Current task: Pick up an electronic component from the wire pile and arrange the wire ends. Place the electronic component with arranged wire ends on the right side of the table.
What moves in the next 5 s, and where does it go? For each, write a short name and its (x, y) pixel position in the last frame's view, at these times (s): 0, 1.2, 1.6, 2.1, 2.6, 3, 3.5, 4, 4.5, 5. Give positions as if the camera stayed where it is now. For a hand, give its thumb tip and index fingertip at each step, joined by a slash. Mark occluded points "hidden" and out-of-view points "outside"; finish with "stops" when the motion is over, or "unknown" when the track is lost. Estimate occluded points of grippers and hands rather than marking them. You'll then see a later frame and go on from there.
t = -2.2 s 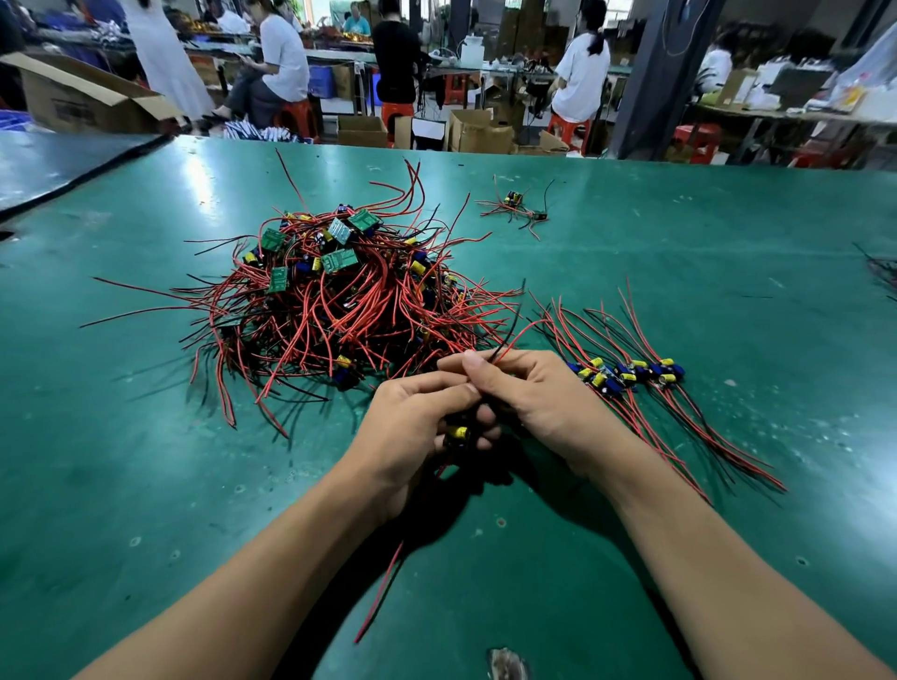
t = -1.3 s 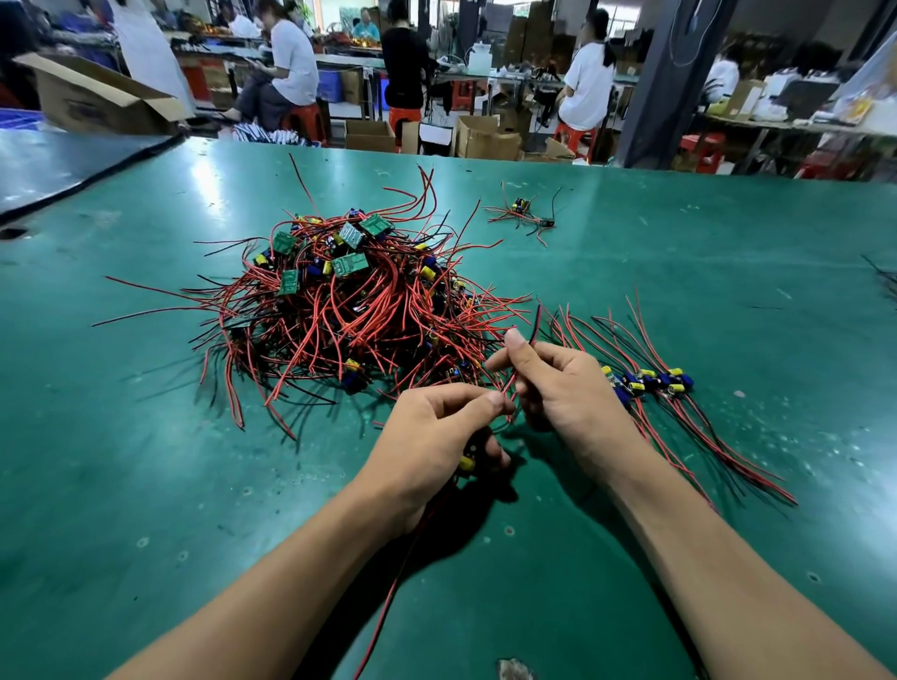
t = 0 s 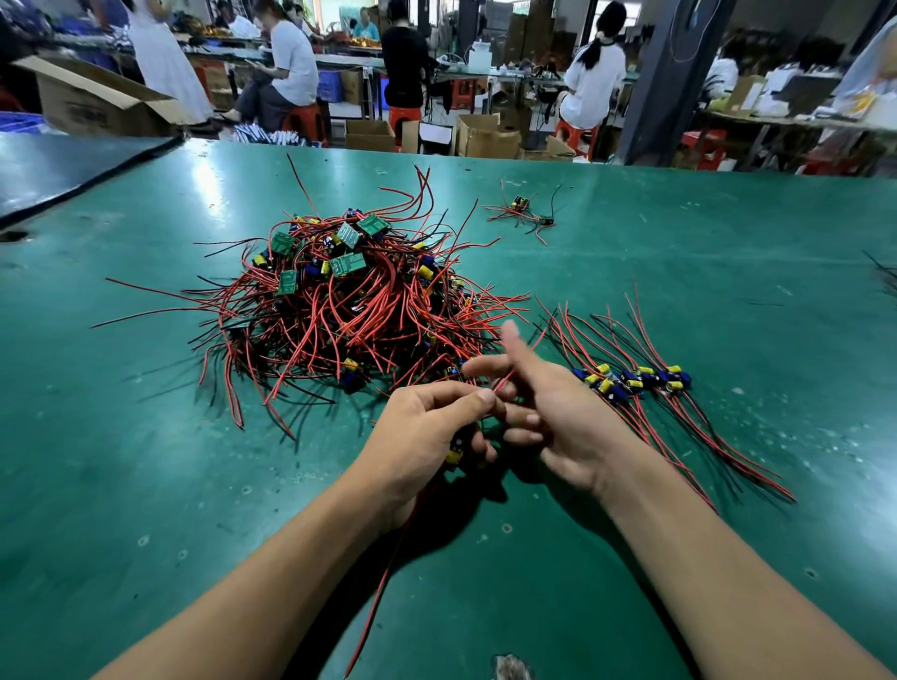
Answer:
small circuit board with red and black wires: (458, 449) (466, 442) (471, 427) (568, 371) (584, 365) (587, 369) (593, 374) hidden hidden hidden
small circuit board with red and black wires: hidden hidden hidden hidden hidden hidden (480, 373) (501, 349) (504, 331) (527, 322)
left hand: (490, 396)/(500, 413) (470, 347)/(512, 403) (421, 330)/(495, 363) (450, 370)/(461, 376) (448, 388)/(437, 348) (445, 385)/(437, 373) (469, 377)/(474, 379) (473, 372)/(454, 390) (483, 388)/(467, 367) (497, 392)/(469, 353)
right hand: (503, 325)/(468, 368) (564, 290)/(505, 356) (452, 383)/(506, 389) (546, 349)/(558, 355) (548, 358)/(557, 355) (532, 362)/(535, 366) (468, 407)/(466, 362) (496, 344)/(494, 334) (500, 359)/(499, 311) (524, 351)/(528, 299)

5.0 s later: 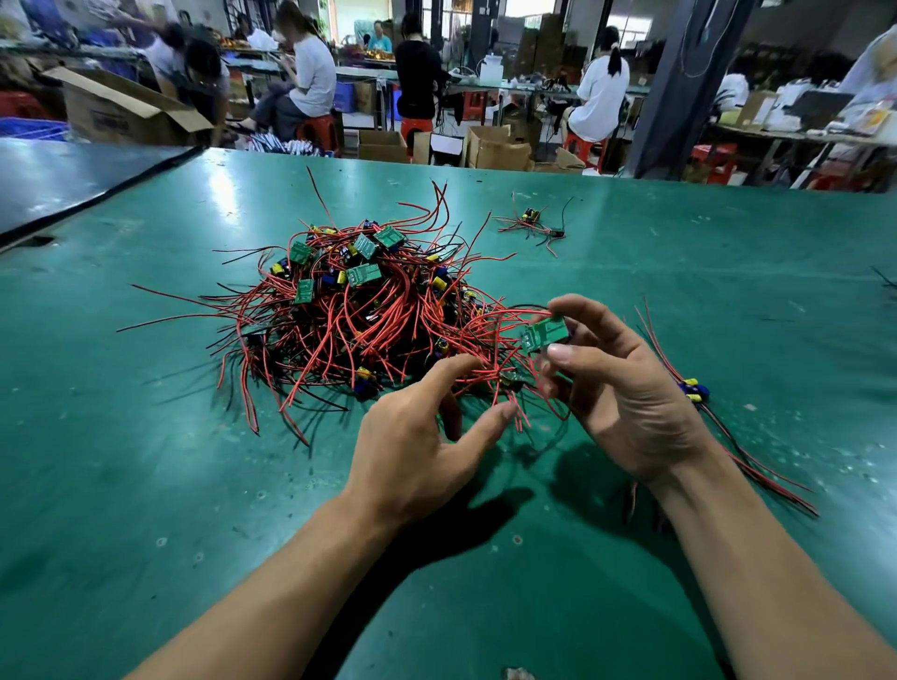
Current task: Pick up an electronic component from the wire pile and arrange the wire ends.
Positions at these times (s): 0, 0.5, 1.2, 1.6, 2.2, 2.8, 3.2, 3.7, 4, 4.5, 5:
small circuit board with red and black wires: (544, 334) (504, 376) (538, 346) (533, 347) (528, 347) (534, 355) (593, 314) (552, 348) (530, 368) (530, 381) (496, 407)
left hand: (513, 401)/(485, 363) (490, 406)/(483, 380) (483, 404)/(465, 368) (498, 398)/(466, 371) (483, 402)/(459, 386) (485, 406)/(458, 394) (477, 404)/(454, 400) (494, 385)/(496, 382) (512, 374)/(521, 409) (527, 400)/(527, 409) (490, 355)/(548, 419)
right hand: (541, 362)/(546, 311) (511, 382)/(521, 356) (542, 339)/(549, 314) (537, 340)/(545, 320) (535, 340)/(541, 328) (543, 354)/(531, 329) (594, 319)/(588, 295) (560, 347)/(533, 313) (540, 369)/(523, 324) (539, 346)/(533, 305) (531, 345)/(519, 295)

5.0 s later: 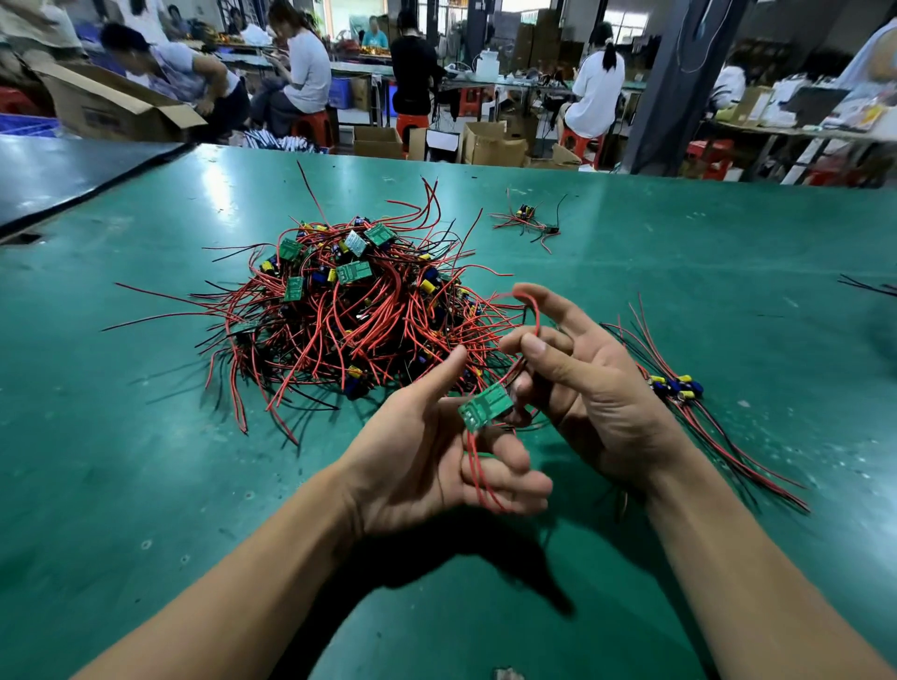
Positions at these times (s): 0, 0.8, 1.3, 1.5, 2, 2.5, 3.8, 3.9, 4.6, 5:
small circuit board with red and black wires: (485, 407) (498, 430) (496, 457) (480, 451) (484, 459) (482, 455) (478, 456) (471, 454) (482, 454) (478, 453)
left hand: (478, 354)/(537, 419) (528, 444)/(507, 429) (507, 415)/(516, 430) (491, 398)/(511, 409) (498, 420)/(507, 438) (501, 407)/(519, 430) (500, 417)/(509, 432) (493, 411)/(501, 426) (509, 420)/(515, 432) (506, 417)/(512, 429)
right hand: (520, 343)/(509, 293) (525, 332)/(500, 339) (514, 333)/(492, 363) (476, 368)/(467, 397) (489, 357)/(476, 399) (504, 339)/(477, 387) (551, 324)/(536, 366) (540, 324)/(509, 368) (554, 329)/(516, 359) (545, 339)/(554, 357)

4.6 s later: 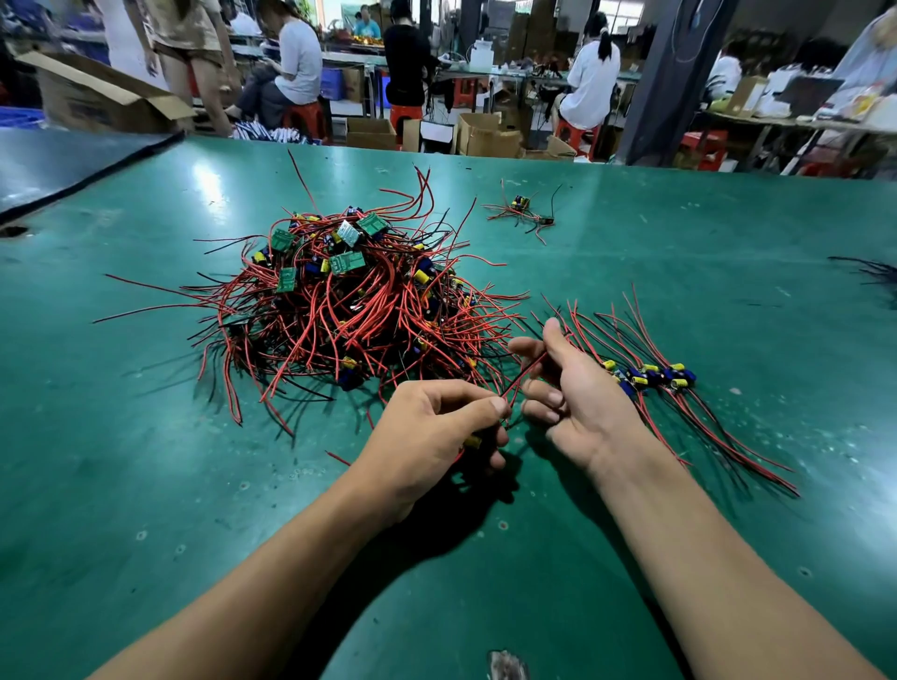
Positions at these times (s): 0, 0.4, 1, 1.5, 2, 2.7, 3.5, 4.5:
small circuit board with red and black wires: (476, 442) (473, 440) (456, 435) (458, 436) (455, 429) (455, 355) (503, 393) (470, 430)
left hand: (503, 407)/(509, 419) (499, 405)/(506, 416) (484, 395)/(493, 404) (493, 402)/(500, 416) (482, 389)/(491, 398) (436, 319)/(440, 327) (497, 365)/(502, 385) (488, 385)/(496, 399)
right hand: (547, 318)/(510, 347) (538, 327)/(547, 344) (485, 339)/(464, 383) (558, 304)/(533, 357) (567, 290)/(517, 354) (451, 398)/(473, 383) (487, 353)/(482, 389) (477, 347)/(456, 368)

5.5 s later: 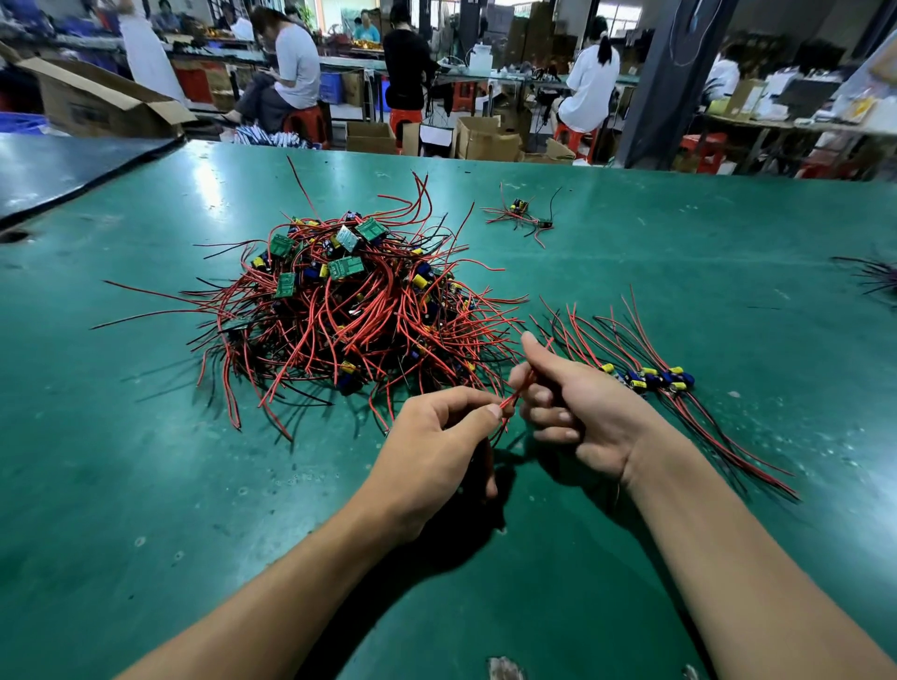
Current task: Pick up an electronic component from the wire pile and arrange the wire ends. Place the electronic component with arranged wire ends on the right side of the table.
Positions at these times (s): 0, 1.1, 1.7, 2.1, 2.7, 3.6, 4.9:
small circuit board with red and black wires: (474, 456) hidden (492, 413) (536, 377) (541, 384) hidden hidden
small circuit board with red and black wires: hidden (379, 440) hidden hidden (464, 453) (480, 372) (500, 408)
left hand: (497, 406)/(510, 420) (510, 415)/(512, 435) (441, 342)/(504, 375) (491, 375)/(504, 381) (484, 451)/(465, 453) (484, 379)/(471, 327) (502, 398)/(521, 403)
right hand: (518, 334)/(501, 379) (529, 335)/(545, 363) (467, 363)/(508, 382) (516, 367)/(523, 361) (502, 380)/(503, 378) (483, 359)/(475, 379) (489, 359)/(486, 360)

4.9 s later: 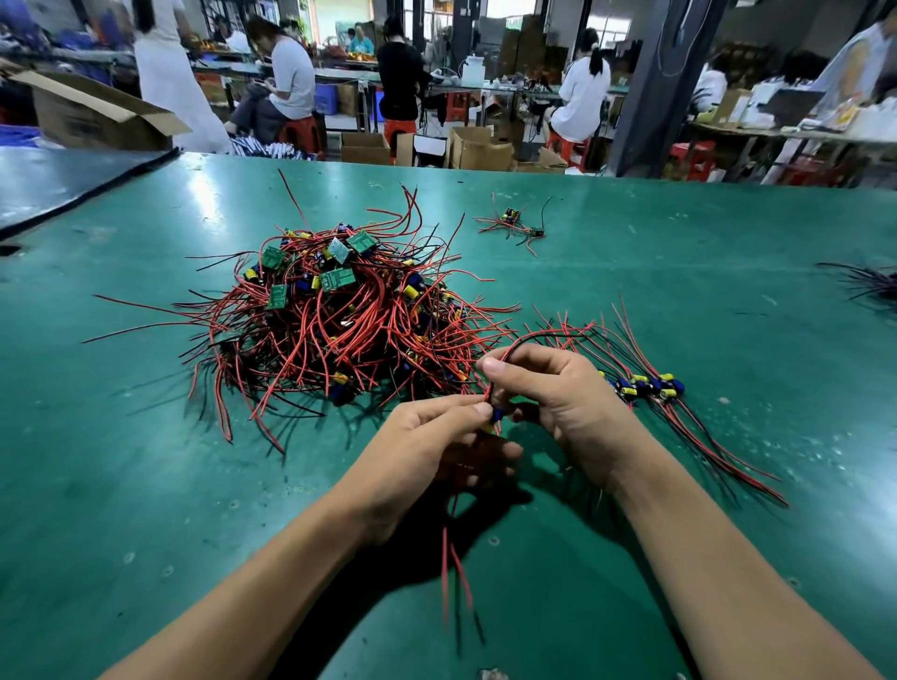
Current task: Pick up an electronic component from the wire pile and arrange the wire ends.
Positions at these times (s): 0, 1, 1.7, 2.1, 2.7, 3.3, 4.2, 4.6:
small circuit board with red and black wires: (491, 418) (464, 440) (473, 460) (479, 455) (477, 462) (455, 462) stops
left hand: (493, 408)/(512, 412) (466, 406)/(490, 412) (493, 423)/(501, 441) (481, 421)/(491, 427) (490, 428)/(497, 435) (484, 408)/(493, 417) (488, 413)/(488, 436) (478, 409)/(479, 434)
right hand: (479, 369)/(477, 370) (450, 388)/(446, 394) (505, 333)/(493, 367) (462, 378)/(450, 399) (506, 334)/(493, 376) (479, 363)/(453, 375) (534, 330)/(509, 373) (490, 344)/(458, 386)

